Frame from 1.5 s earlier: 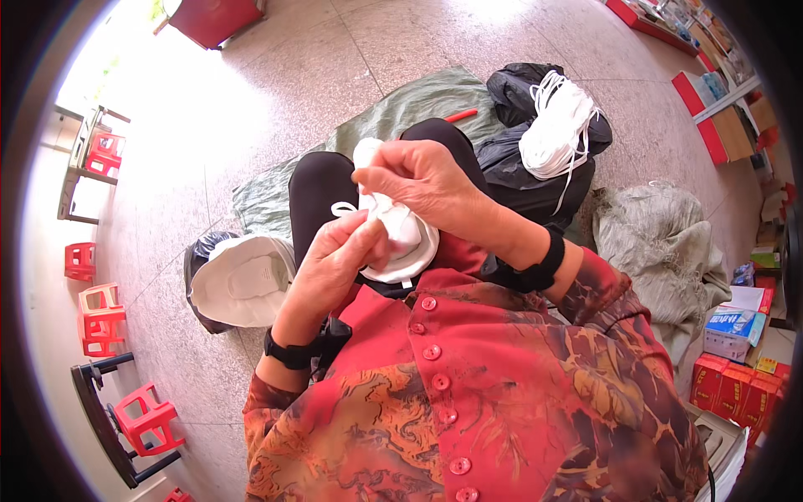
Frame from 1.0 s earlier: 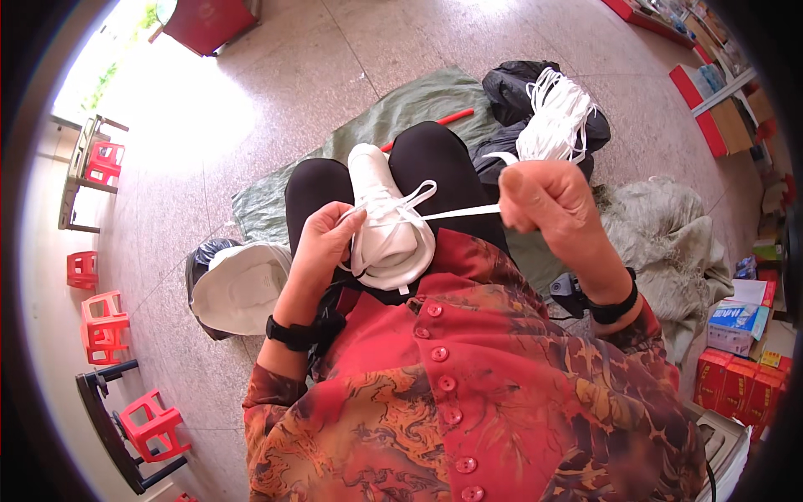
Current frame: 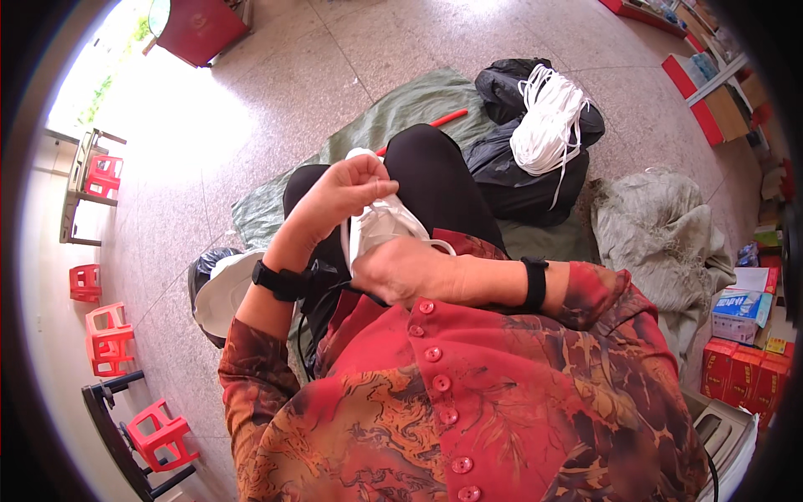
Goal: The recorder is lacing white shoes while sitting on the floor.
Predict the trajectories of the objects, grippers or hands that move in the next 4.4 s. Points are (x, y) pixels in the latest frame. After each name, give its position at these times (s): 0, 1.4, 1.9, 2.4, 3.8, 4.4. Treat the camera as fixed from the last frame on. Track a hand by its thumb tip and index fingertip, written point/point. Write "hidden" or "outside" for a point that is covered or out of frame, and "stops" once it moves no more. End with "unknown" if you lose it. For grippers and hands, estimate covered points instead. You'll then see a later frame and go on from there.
white shoelace: (386, 211) (376, 224) (376, 222) (371, 226) (377, 212) (341, 242)
left hand: (393, 191)/(387, 190) (325, 251)/(328, 254) (343, 245)/(347, 236) (342, 247)/(344, 241) (362, 256)/(368, 243) (307, 231)/(308, 232)
right hand: (363, 286)/(367, 275) (407, 219)/(416, 219) (404, 212)/(412, 210) (403, 224)/(405, 220) (409, 232)/(400, 218) (383, 260)/(386, 251)

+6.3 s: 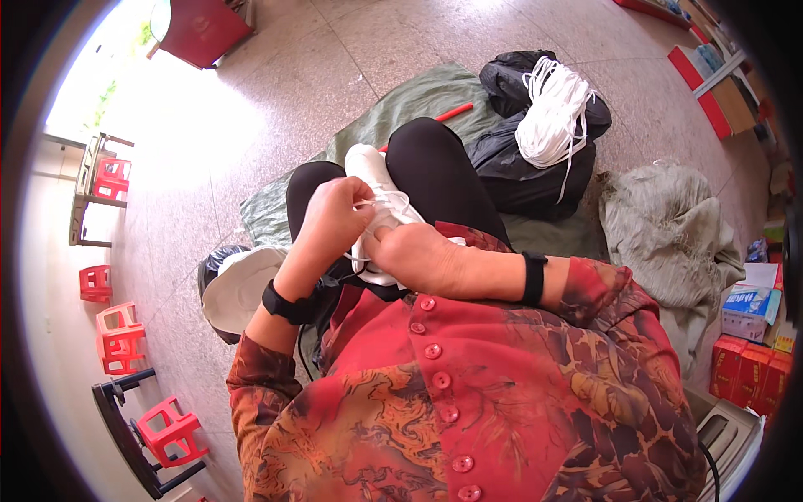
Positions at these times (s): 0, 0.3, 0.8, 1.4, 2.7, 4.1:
white shoe upper: (380, 211) (384, 212) (388, 236) (383, 219) (380, 221) (371, 222)
white shoelace: (389, 202) (380, 209) (360, 205) (369, 227) (377, 225) (377, 218)
left hand: (369, 206)/(366, 200) (373, 191)/(379, 188) (372, 220)/(381, 208) (268, 242)/(265, 260) (345, 251)/(345, 241) (354, 256)/(357, 257)
right hand: (387, 261)/(378, 248) (384, 272)/(384, 266) (364, 176)/(371, 173) (432, 200)/(433, 195) (407, 214)/(415, 211) (411, 230)/(413, 223)

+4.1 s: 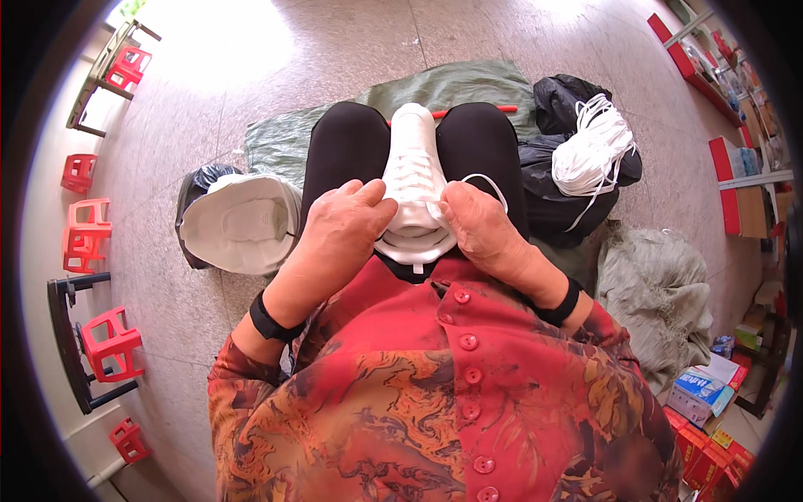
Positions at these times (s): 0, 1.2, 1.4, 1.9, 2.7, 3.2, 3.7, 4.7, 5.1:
white shoe upper: (413, 188) (435, 188) (434, 185) (435, 185) (457, 197) (430, 194) (435, 194) (427, 208) (439, 207)
white shoelace: (414, 186) (427, 185) (425, 181) (429, 179) (439, 193) (429, 226) (455, 223) (425, 156) (447, 97)
left hand: (376, 217)/(379, 220) (415, 230)/(424, 224) (419, 215)/(426, 211) (435, 211)/(439, 213) (475, 351)/(472, 349) (397, 203)/(388, 197) (410, 190)/(403, 187) (408, 155)/(407, 148) (405, 210)/(417, 190)
right hand: (444, 210)/(449, 204) (458, 220)/(449, 195) (461, 227)/(450, 196) (467, 234)/(457, 194) (434, 288)/(418, 262) (436, 278)/(454, 274) (528, 247)/(535, 276) (375, 124)/(389, 168) (466, 21)/(478, 68)

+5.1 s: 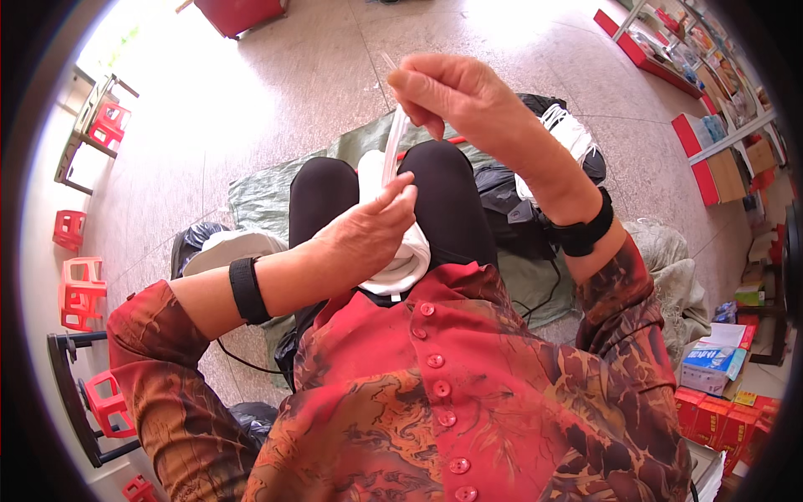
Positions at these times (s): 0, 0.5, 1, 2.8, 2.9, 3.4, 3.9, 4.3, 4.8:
white shoe upper: (397, 238) (391, 209) (384, 215) hidden hidden hidden hidden hidden hidden
white shoelace: (395, 144) (383, 241) (380, 215) hidden hidden hidden hidden hidden hidden
white shoe upper: hidden hidden hidden (366, 237) (374, 237) (354, 235) (376, 213) (381, 222) (386, 224)
left hand: (377, 247)/(385, 228) (375, 240)/(387, 248) (359, 209)/(361, 215) (313, 277)/(312, 268) (320, 270)/(319, 262) (298, 277)/(301, 271) (373, 241)/(350, 219) (376, 271)/(350, 234) (346, 262)/(341, 235)
right hand: (395, 80)/(412, 117) (382, 296)/(398, 291) (398, 217)/(399, 233) (384, 304)/(375, 288) (399, 297)/(413, 278) (410, 238)/(391, 228) (392, 226)/(405, 195) (400, 264)/(416, 223) (509, 211)/(510, 204)

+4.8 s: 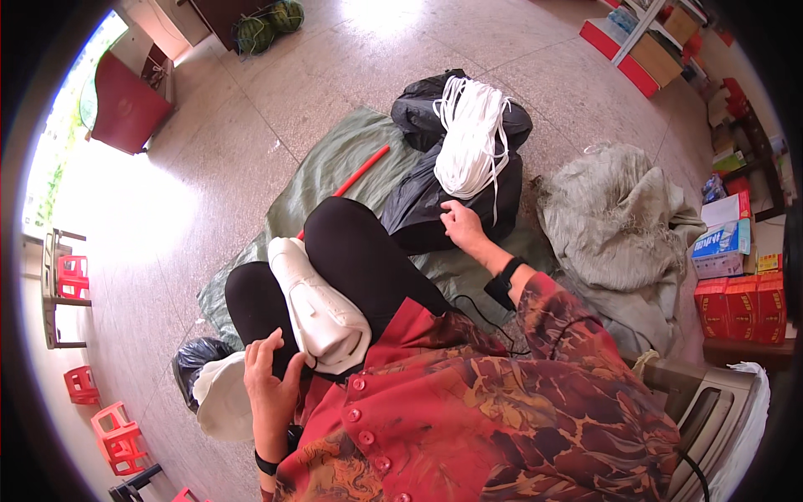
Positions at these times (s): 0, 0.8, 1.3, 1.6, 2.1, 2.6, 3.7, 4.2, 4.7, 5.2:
white shoelace: hidden (409, 230) (329, 297) (365, 278) (301, 283) (296, 267) (293, 269) stops
left hand: (297, 356)/(281, 335) (340, 305)/(349, 306) (208, 319)/(214, 327) (184, 343)/(185, 355) (288, 352)/(283, 340) (289, 348)/(278, 352) (280, 308)/(282, 302) (279, 306)/(283, 301) (279, 304)/(279, 303) (284, 302)/(285, 300)
right hand: (442, 215)/(442, 207) (392, 281)/(387, 287) (441, 211)/(431, 207) (551, 166)/(550, 164) (355, 317)/(355, 307) (317, 290)/(313, 279) (316, 266)/(319, 262) stops

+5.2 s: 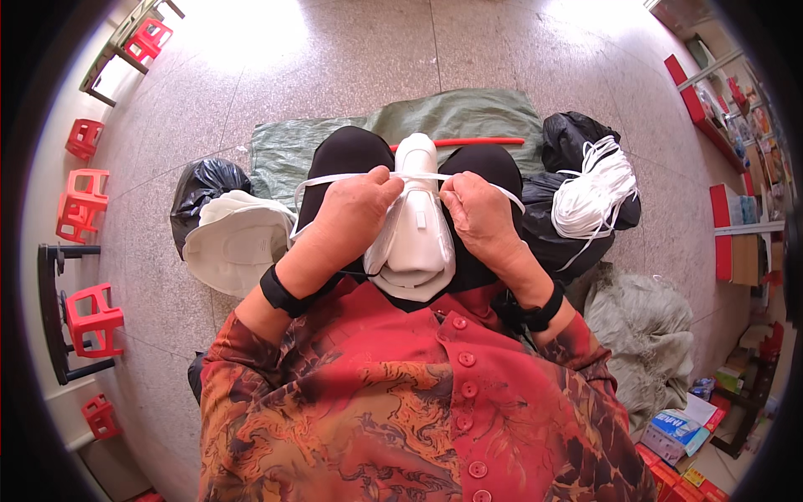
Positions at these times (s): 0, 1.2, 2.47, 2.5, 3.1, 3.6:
white shoe upper: (414, 220) (410, 222) (433, 231) (433, 231) (433, 227) (425, 215)
white shoelace: (417, 176) (388, 171) (363, 166) (364, 167) (379, 163) (413, 167)
left hand: (390, 194)/(392, 194) (391, 199)/(395, 193) (432, 204)/(427, 192) (432, 203)/(427, 192) (432, 203)/(429, 187) (412, 203)/(405, 193)
right hand: (445, 194)/(449, 194) (410, 201)/(416, 189) (451, 206)/(450, 196) (450, 206)/(450, 197) (455, 206)/(461, 195) (454, 206)/(459, 199)

